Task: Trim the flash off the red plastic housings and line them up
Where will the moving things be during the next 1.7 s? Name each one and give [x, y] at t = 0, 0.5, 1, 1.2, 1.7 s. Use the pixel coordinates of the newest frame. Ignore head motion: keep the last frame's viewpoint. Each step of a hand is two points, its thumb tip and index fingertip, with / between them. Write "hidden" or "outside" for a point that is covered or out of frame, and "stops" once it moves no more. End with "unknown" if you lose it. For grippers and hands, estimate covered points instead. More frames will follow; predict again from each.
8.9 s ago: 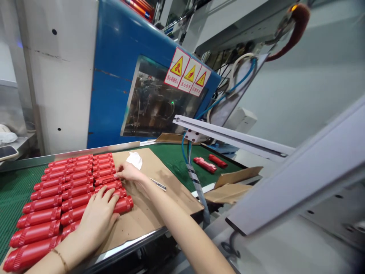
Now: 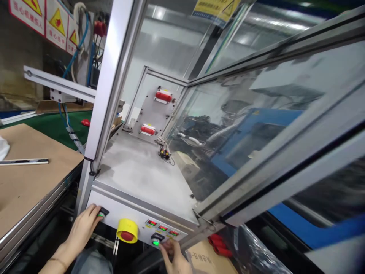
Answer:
left hand: [101, 215]/[101, 208] [82, 245]/[85, 232] unknown

